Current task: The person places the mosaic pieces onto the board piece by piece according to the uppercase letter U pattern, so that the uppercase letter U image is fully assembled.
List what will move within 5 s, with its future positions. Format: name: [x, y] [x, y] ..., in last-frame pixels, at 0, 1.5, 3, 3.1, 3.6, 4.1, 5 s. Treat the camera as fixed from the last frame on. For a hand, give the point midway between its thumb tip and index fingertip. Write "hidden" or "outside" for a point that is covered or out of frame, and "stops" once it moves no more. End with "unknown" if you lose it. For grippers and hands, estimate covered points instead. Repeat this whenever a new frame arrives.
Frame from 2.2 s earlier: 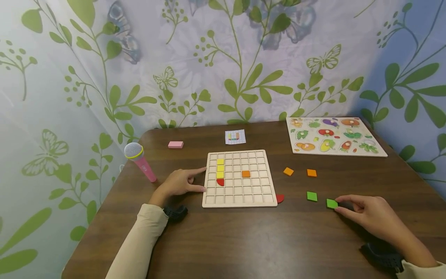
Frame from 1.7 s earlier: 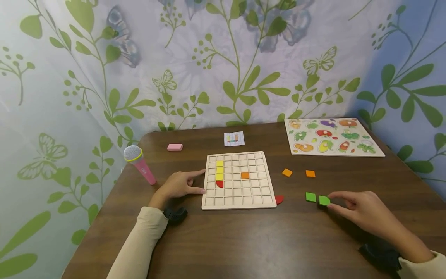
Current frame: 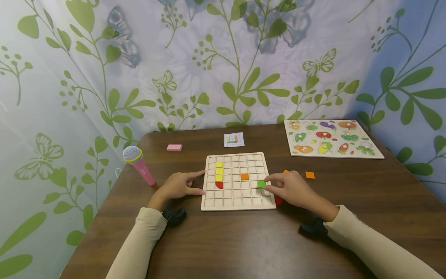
green square tile: [261, 184] [229, 185] stops
right hand: [267, 187] [233, 187] [253, 184] [257, 184] [287, 190] [313, 197] [317, 199]

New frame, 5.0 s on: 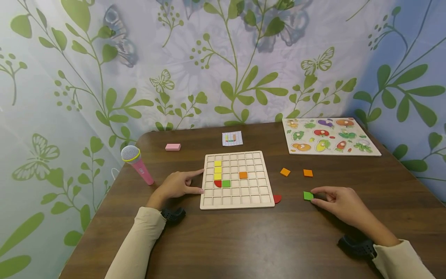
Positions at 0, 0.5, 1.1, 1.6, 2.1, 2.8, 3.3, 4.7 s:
green square tile: [308, 195] [308, 195] [296, 194] [283, 190] [265, 188] [246, 185] [235, 183] [235, 183]
right hand: [316, 197] [315, 197] [303, 196] [290, 193] [271, 190] [251, 187] [240, 184] [246, 180]

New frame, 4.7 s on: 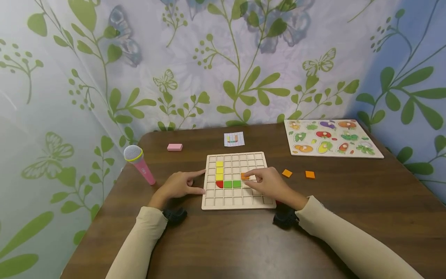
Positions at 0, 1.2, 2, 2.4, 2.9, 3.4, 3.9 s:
right hand: [247, 180] [284, 194] [281, 199] stops

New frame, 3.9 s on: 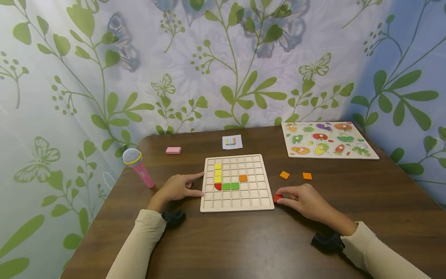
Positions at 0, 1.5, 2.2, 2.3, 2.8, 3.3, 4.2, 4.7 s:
red quarter-circle tile: [277, 198] [244, 185] stops
right hand: [279, 201] [245, 187] [245, 186] [245, 186] [248, 182] [258, 174] [287, 176] [288, 176]

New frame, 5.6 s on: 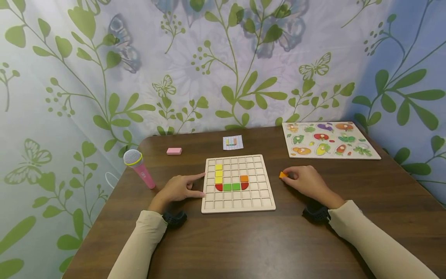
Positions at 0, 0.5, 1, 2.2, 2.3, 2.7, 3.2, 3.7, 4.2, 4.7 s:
orange square tile: [282, 175] [277, 173] [268, 173] [245, 168] [244, 169] stops
right hand: [286, 177] [280, 175] [270, 174] [247, 170] [246, 170] [245, 173] [245, 172] [255, 170] [274, 167] [297, 171]

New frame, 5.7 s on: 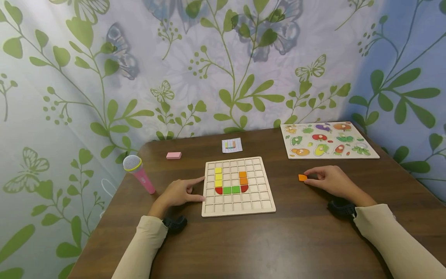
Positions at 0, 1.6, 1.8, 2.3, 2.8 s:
orange square tile: [302, 177] [267, 173] [267, 173] [256, 169] hidden
right hand: [309, 179] [272, 175] [272, 174] [261, 170] unknown

